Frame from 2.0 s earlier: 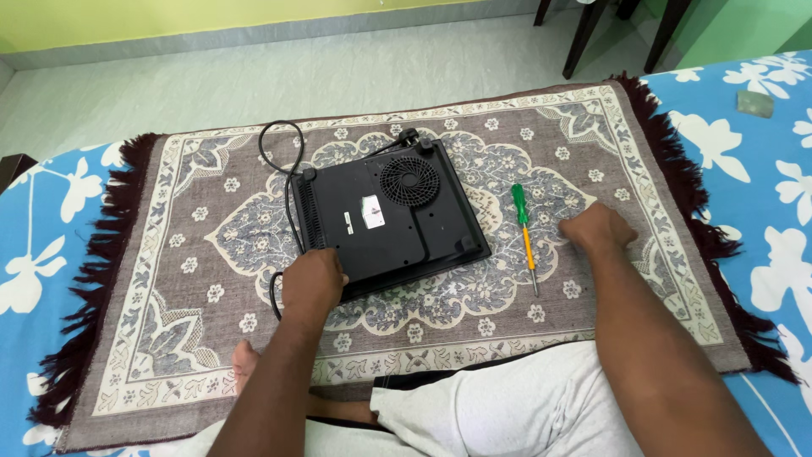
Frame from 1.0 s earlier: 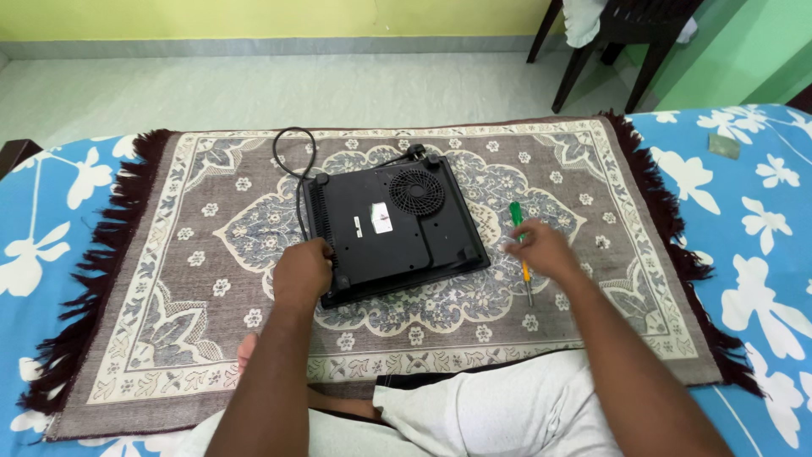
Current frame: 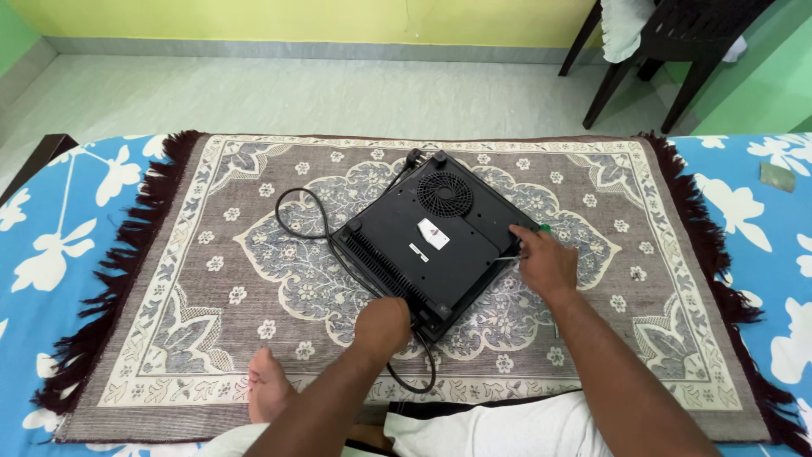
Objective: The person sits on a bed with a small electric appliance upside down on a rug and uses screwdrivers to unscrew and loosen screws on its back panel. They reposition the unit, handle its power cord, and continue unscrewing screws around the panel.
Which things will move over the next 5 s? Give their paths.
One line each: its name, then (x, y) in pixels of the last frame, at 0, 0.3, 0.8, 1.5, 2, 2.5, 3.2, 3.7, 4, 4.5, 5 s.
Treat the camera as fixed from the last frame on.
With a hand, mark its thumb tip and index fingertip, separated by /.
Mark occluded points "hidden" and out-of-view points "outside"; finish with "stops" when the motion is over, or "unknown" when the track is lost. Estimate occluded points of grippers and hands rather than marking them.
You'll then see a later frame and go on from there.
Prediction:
black induction cooktop with power cord: (438, 241) (438, 241) (442, 237) (436, 221) stops
small green screwdriver with bare metal shaft: (515, 258) (513, 256) (441, 330) (509, 274) (531, 288) (528, 302) (517, 278) (528, 286) stops
left hand: (398, 329)/(396, 324) (401, 324)/(390, 315) (347, 247)/(353, 210) (368, 265)/(368, 259) (365, 272)/(368, 267) (364, 271)/(366, 251) stops
right hand: (526, 248)/(514, 230) (516, 244)/(511, 230) (430, 323)/(450, 299) (501, 282)/(522, 268) (542, 287)/(534, 284) (539, 279)/(529, 277) (532, 268)/(532, 268) (539, 289)/(535, 284) (538, 287)/(533, 284) (542, 283)/(535, 282) (537, 279)/(531, 280)

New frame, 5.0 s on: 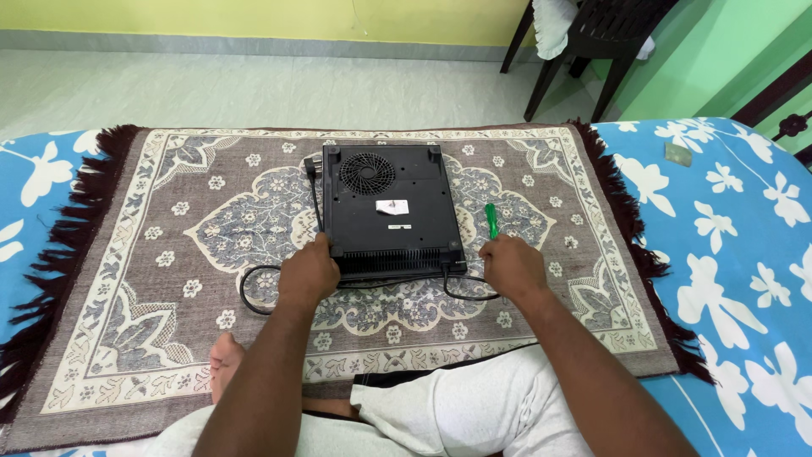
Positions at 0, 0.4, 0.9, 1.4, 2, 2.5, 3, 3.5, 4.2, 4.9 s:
small green screwdriver with bare metal shaft: (480, 260) (474, 259) (473, 259) (466, 259) (473, 258) (465, 258) (478, 254) (475, 265) (487, 309) (487, 309)
right hand: (487, 256)/(482, 258) (486, 258)/(481, 260) (480, 254)/(475, 256) (478, 257)/(474, 260) (480, 255)/(475, 257) (477, 254)/(474, 255) (486, 255)/(485, 249) (474, 272)/(476, 263) (457, 266)/(457, 263) (480, 249)/(480, 246)

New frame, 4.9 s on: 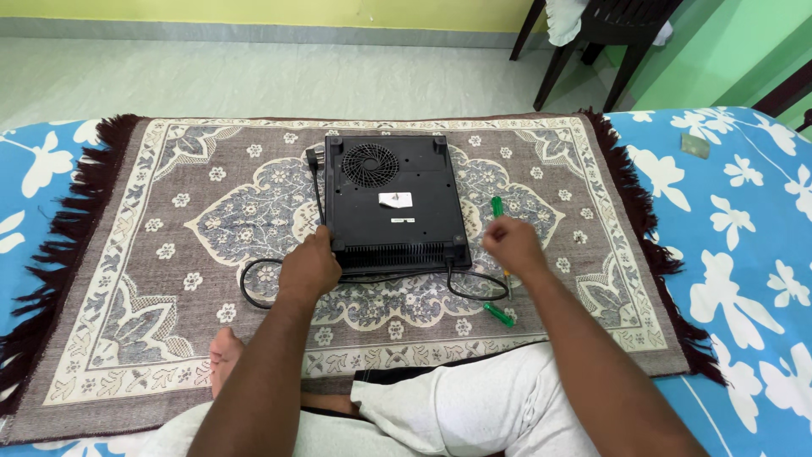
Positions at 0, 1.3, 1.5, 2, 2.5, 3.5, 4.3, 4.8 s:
black induction cooktop with power cord: (393, 203) (394, 202) (395, 201) (396, 202) (396, 202) (395, 201) (381, 213) (376, 222)
small green screwdriver with bare metal shaft: (492, 310) (492, 310) (492, 310) (496, 314) (497, 316) (469, 240) (471, 181) (449, 163)
left hand: (328, 254)/(324, 240) (320, 259)/(321, 250) (325, 264)/(321, 254) (331, 267)/(322, 266) (331, 267)/(323, 263) (323, 245)/(334, 240) (388, 287)/(404, 277) (425, 296)/(437, 273)
right hand: (486, 242)/(486, 240) (506, 266)/(512, 265) (499, 310)/(508, 302) (493, 305)/(499, 297) (493, 306)/(500, 295) (458, 249)/(473, 240) (464, 194)/(471, 186) (448, 176)/(445, 167)

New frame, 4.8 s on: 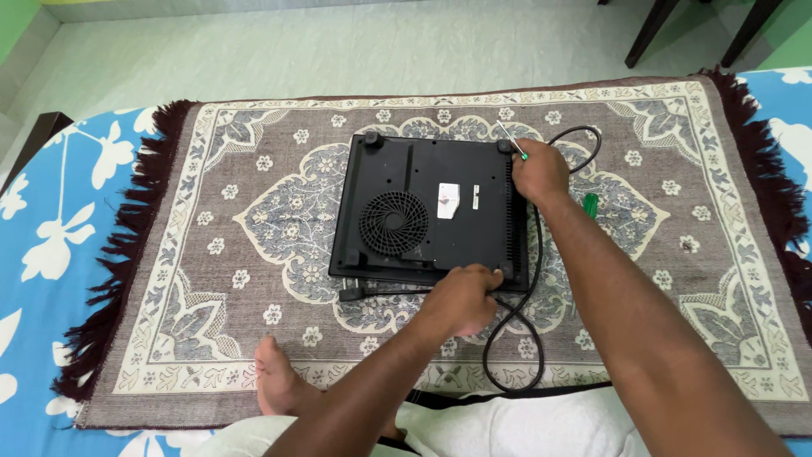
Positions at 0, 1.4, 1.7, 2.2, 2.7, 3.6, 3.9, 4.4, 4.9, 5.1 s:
black induction cooktop with power cord: (431, 211) (430, 196) (429, 197) (429, 197) (428, 197) (427, 200) (427, 200) (429, 204) (436, 254) (437, 259)
screwdriver with green handle and yellow shaft: (589, 209) (589, 209) (589, 209) (589, 209) (589, 209) (589, 209) (571, 241) (564, 232) (539, 256) (538, 266)
small green screwdriver with bare metal shaft: (520, 152) (554, 267) (553, 264) (552, 266) (545, 262) hidden hidden hidden (606, 274) (606, 274)
left hand: (483, 300)/(498, 273) (359, 263)/(349, 224) (361, 263)/(349, 226) (365, 256)/(349, 224) (359, 261)/(345, 227) (353, 253)/(344, 240) (352, 251)/(345, 240) (345, 252)/(347, 246) (398, 323)/(395, 321) (401, 330)/(400, 332)
right hand: (516, 157)/(513, 146) (556, 268)/(549, 262) (555, 264)/(548, 260) (554, 265)/(546, 261) (525, 249)/(520, 248) (553, 257)/(578, 262) (553, 241)/(553, 255) (535, 243)/(536, 238) (515, 266)/(510, 259) (522, 271)/(510, 268)

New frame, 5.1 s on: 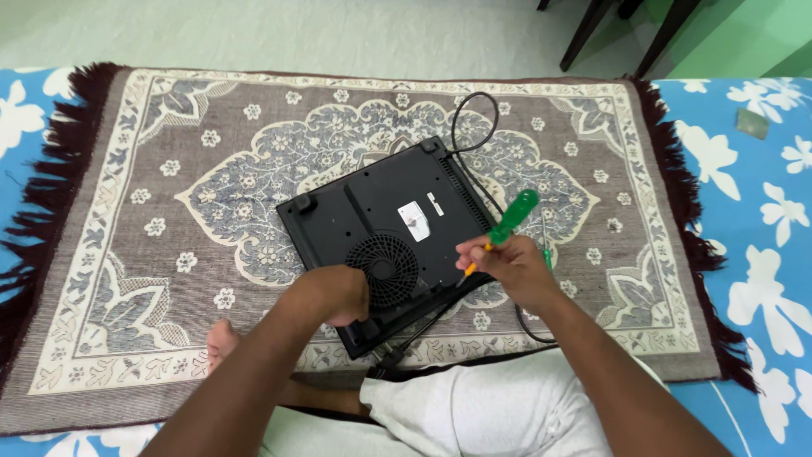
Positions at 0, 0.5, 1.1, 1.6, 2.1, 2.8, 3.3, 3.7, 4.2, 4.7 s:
black induction cooktop with power cord: (393, 242) (388, 249) (397, 254) (416, 272) (430, 264) (400, 255) (401, 236) (399, 232) (396, 235) (389, 191)
screwdriver with green handle and yellow shaft: (492, 244) (497, 212) (539, 258) (545, 294) (537, 316) (465, 204) (511, 242) (519, 228) (561, 239) (561, 239)
left hand: (359, 312)/(358, 315) (342, 300)/(356, 281) (345, 337)/(349, 304) (405, 383)/(412, 352) (410, 352)/(411, 320) (369, 277)/(354, 197) (321, 250)/(292, 195) (314, 220)/(272, 195) (308, 221)/(308, 252) (294, 178)/(283, 158)
right hand: (475, 251)/(463, 250) (491, 275)/(478, 269) (549, 301)/(529, 301) (589, 327)/(564, 326) (603, 328)/(578, 328) (503, 260)/(497, 233) (492, 235)/(505, 221) (510, 208)/(511, 206) (467, 205)/(483, 211) (472, 199)/(471, 192)

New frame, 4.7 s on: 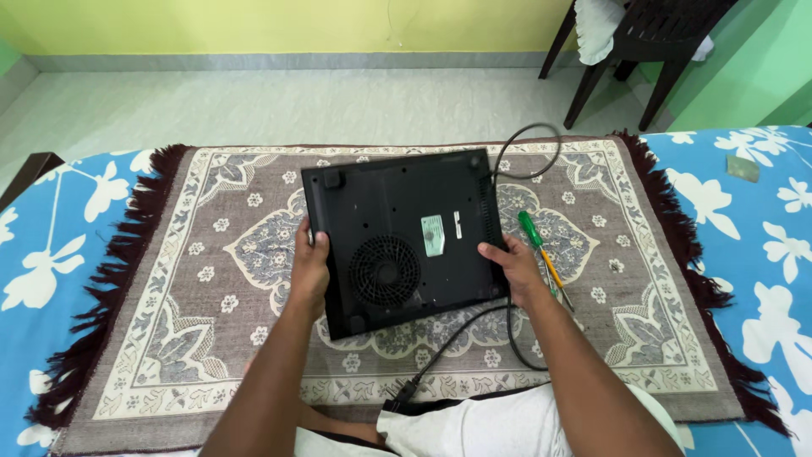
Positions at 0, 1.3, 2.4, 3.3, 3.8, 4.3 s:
black induction cooktop with power cord: (406, 241) (406, 207) (424, 244) (429, 247) (442, 251) (447, 252)
left hand: (322, 231)/(313, 214) (293, 213)/(299, 185) (286, 225)/(332, 227) (292, 227)/(338, 227) (317, 236)/(353, 233) (324, 238)/(360, 236)
right hand: (482, 246)/(482, 240) (494, 244)/(512, 209) (529, 217)/(525, 205) (525, 243)/(524, 247) (360, 265)/(333, 292) (361, 262)/(348, 287)

